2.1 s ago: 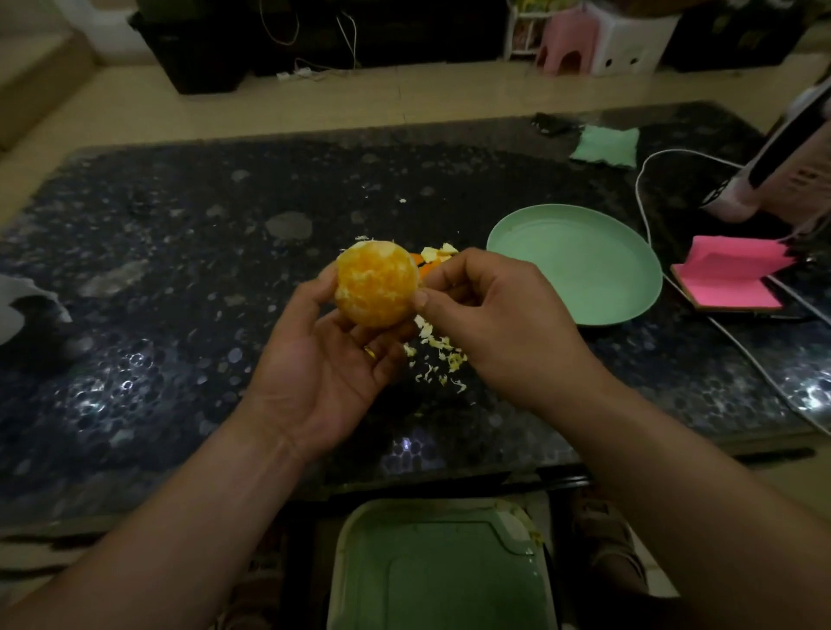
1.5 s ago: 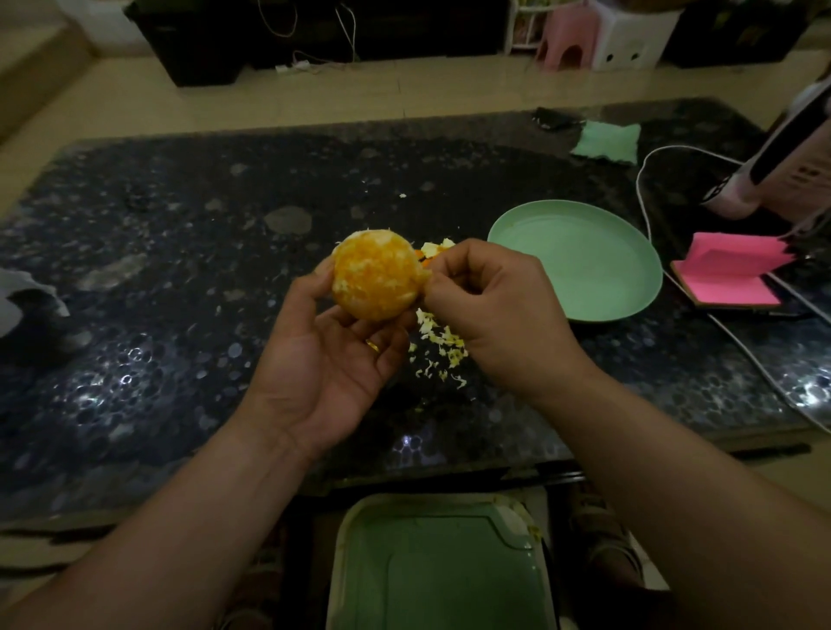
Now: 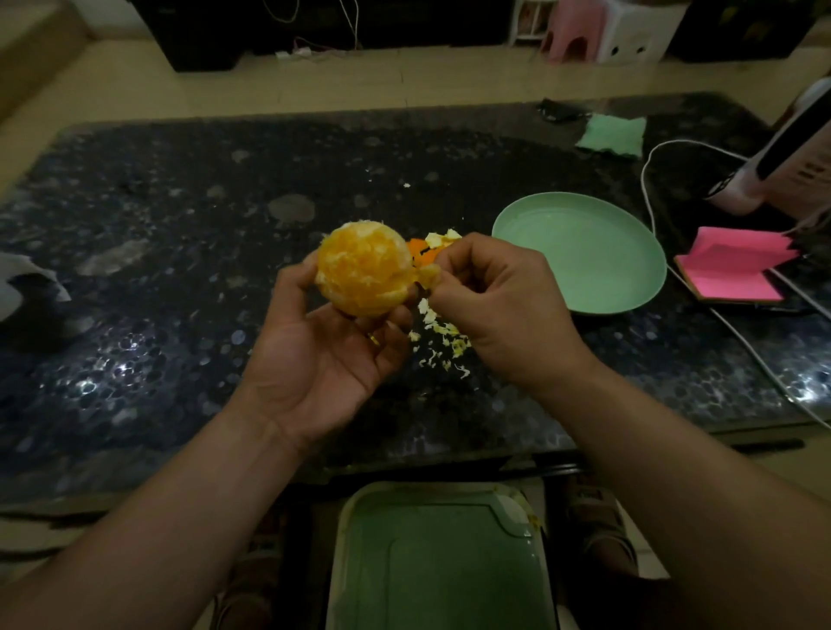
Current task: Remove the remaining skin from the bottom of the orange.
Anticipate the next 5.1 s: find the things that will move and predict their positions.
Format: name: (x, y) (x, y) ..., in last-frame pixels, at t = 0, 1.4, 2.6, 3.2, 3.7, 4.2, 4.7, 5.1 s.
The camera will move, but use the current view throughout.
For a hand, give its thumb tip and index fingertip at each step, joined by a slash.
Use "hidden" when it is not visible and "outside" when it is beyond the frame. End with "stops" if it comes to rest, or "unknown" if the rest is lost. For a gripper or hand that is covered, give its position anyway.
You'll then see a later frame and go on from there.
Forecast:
peeled orange: (365, 268) (396, 283) (389, 292) (401, 294) stops
left hand: (330, 251)/(404, 274) (377, 277)/(398, 268) (380, 281)/(383, 277) (417, 302)/(398, 273) (426, 309)/(385, 275) (421, 301)/(388, 269) (432, 317)/(391, 277) (427, 316)/(390, 273)
right hand: (432, 282)/(440, 295) (459, 278)/(454, 287) (462, 309)/(459, 312) (435, 290)/(439, 288) (438, 294)/(449, 304) (448, 288)/(440, 284) (442, 298)/(450, 307) (443, 294)/(453, 302)

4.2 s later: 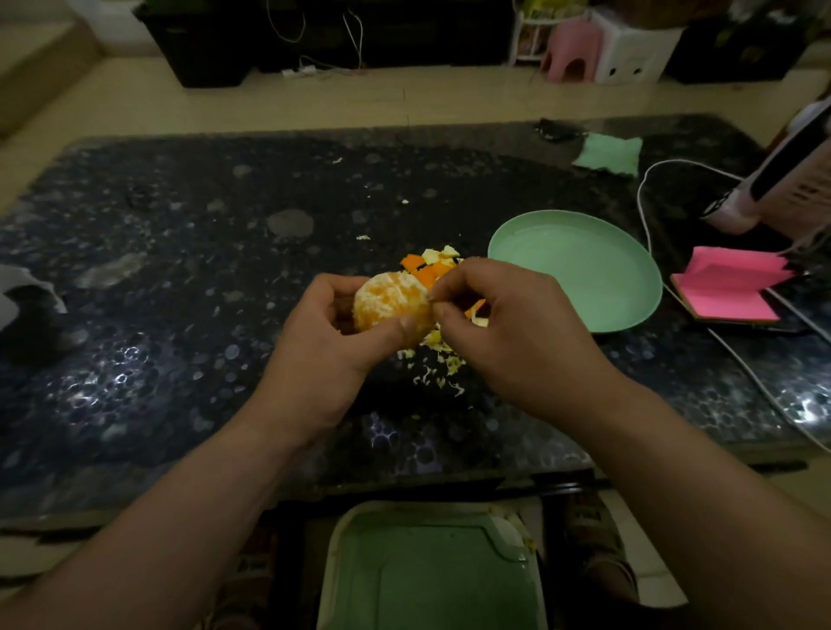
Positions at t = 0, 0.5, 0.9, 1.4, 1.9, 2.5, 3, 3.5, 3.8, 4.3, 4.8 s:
peeled orange: (392, 309) (390, 320) (391, 315) (382, 309) (373, 307) (383, 317) (391, 306) (387, 313) stops
left hand: (413, 320)/(382, 287) (424, 336)/(385, 295) (420, 335)/(384, 290) (387, 316)/(373, 288) (363, 307)/(364, 288) (394, 332)/(375, 295) (377, 314)/(384, 284) (386, 321)/(381, 291) (391, 329)/(387, 291) (381, 323)/(384, 289) (375, 324)/(384, 283)
right hand: (440, 306)/(433, 302) (435, 316)/(443, 326) (436, 312)/(446, 320) (444, 299)/(438, 312) (453, 296)/(437, 298) (430, 310)/(439, 321) (444, 290)/(434, 289) (434, 304)/(446, 313) (436, 311)/(450, 317) (439, 298)/(442, 314) (432, 302)/(443, 309)

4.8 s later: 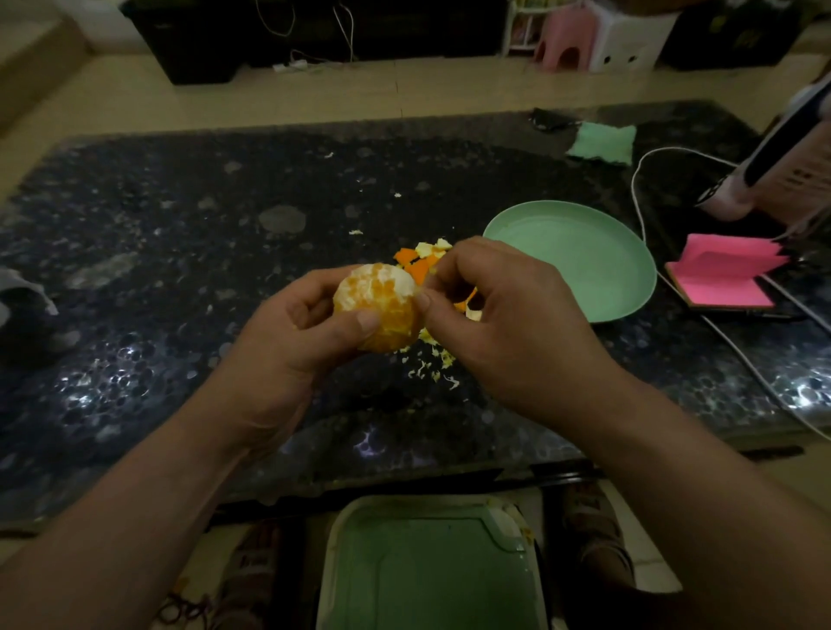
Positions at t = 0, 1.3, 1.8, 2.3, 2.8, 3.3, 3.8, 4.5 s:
peeled orange: (378, 308) (378, 294) (382, 289) (382, 286) (381, 287) (383, 286) (376, 284) (390, 293)
left hand: (365, 318)/(375, 277) (357, 285)/(393, 274) (362, 305)/(382, 272) (368, 284)/(391, 270) (362, 300)/(378, 266) (369, 284)/(387, 265) (347, 288)/(377, 269) (363, 288)/(398, 273)
right hand: (422, 295)/(434, 302) (419, 290)/(422, 288) (429, 287)/(433, 293) (436, 276)/(437, 286) (431, 289)/(438, 296) (437, 284)/(444, 292) (432, 283)/(434, 290) (455, 281)/(459, 295)

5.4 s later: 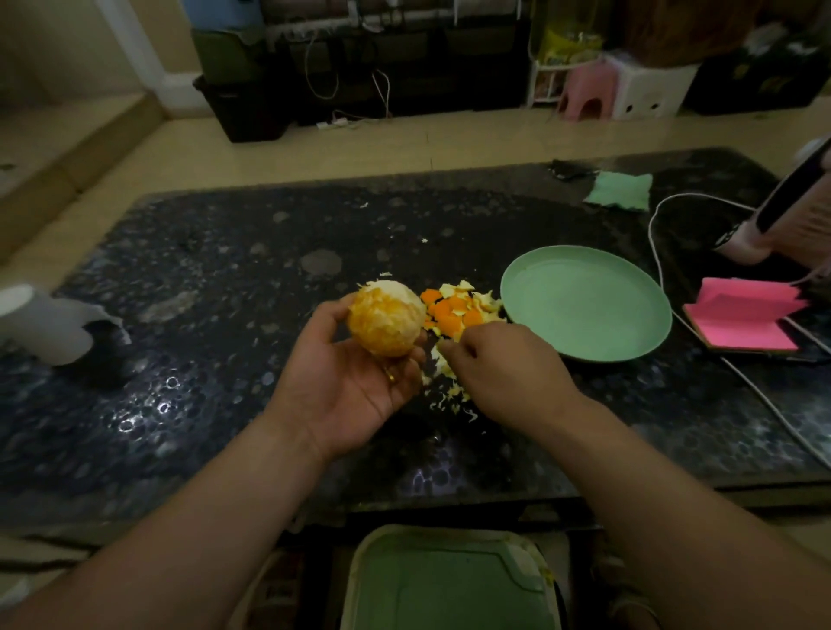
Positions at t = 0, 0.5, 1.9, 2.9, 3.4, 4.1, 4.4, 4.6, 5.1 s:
peeled orange: (386, 318) (381, 302) (399, 299) (405, 304) (397, 303) (403, 308) (397, 303) (388, 301) (349, 292)
left hand: (368, 299)/(426, 318) (358, 282)/(392, 281) (407, 293)/(387, 275) (413, 302)/(391, 278) (402, 302)/(387, 278) (393, 302)/(398, 285) (384, 286)/(404, 276) (356, 287)/(394, 271) (320, 279)/(384, 284)
right hand: (448, 344)/(475, 374) (457, 330)/(471, 347) (448, 298)/(446, 303) (448, 304)/(451, 313) (437, 300)/(440, 310) (458, 299)/(464, 310) (463, 295)/(467, 307) (466, 294)/(470, 309) (475, 319)/(480, 335)

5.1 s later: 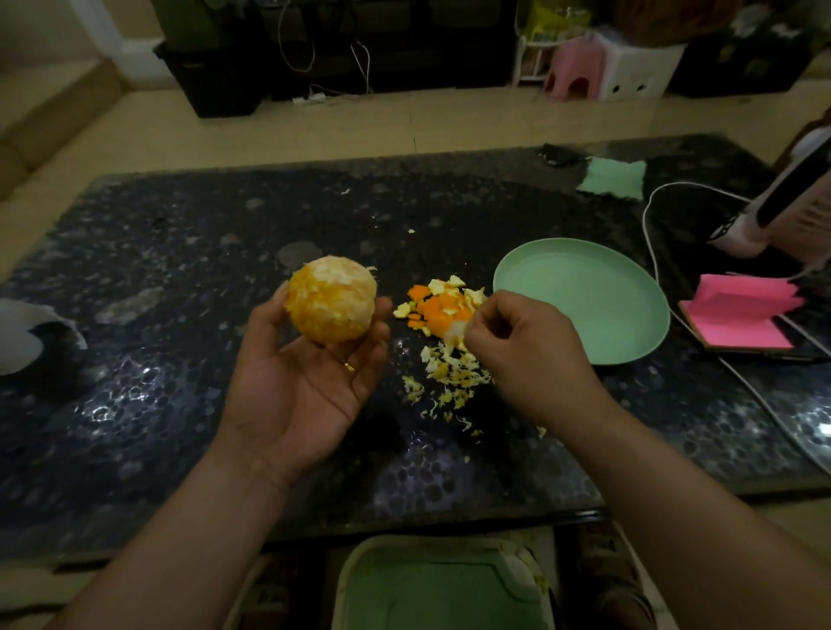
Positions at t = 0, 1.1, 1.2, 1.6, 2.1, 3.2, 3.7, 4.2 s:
peeled orange: (331, 299) (384, 320) (384, 321) (387, 320) (393, 321) stops
left hand: (298, 285)/(371, 289) (371, 308)/(380, 296) (375, 308)/(382, 297) (392, 317)/(376, 296) (368, 314)/(388, 302) (374, 310)/(398, 305) (365, 305)/(398, 296) (367, 307)/(403, 293)
right hand: (470, 324)/(476, 342) (427, 328)/(424, 318) (431, 329)/(427, 321) (439, 330)/(439, 339) (442, 331)/(446, 340) (451, 331)/(460, 340) (433, 325)/(441, 342) (450, 326)/(457, 345)

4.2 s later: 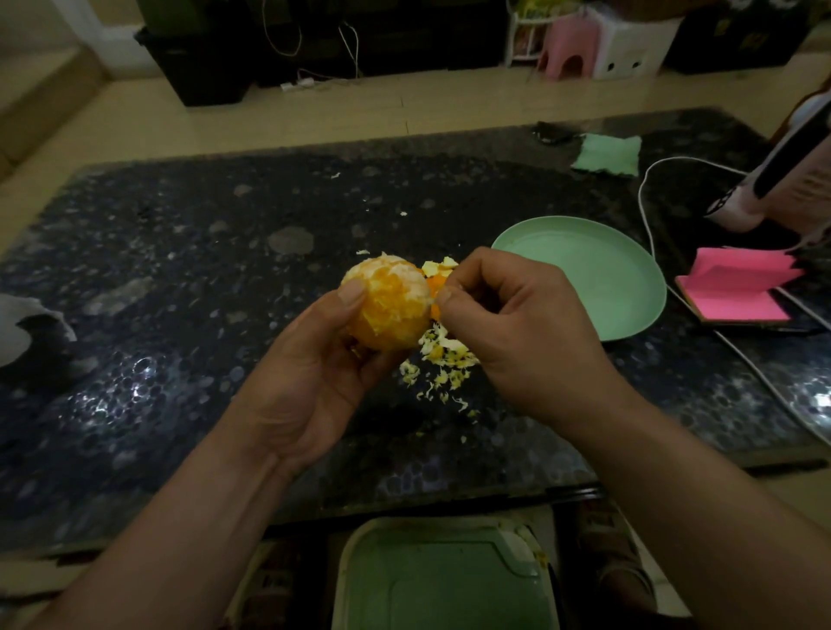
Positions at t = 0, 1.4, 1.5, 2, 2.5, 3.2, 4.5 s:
peeled orange: (386, 303) (376, 295) (369, 290) (347, 283) (371, 295) (387, 302) (393, 304)
left hand: (357, 284)/(394, 270) (344, 280)/(382, 263) (330, 269)/(371, 256) (310, 265)/(351, 262) (340, 284)/(372, 272) (370, 296)/(384, 284) (376, 278)/(400, 276)
right hand: (442, 302)/(450, 321) (445, 292)/(450, 311) (451, 286)/(453, 306) (456, 336)/(461, 341) (442, 309)/(441, 299) (433, 307)/(431, 313) (441, 306)/(444, 315)

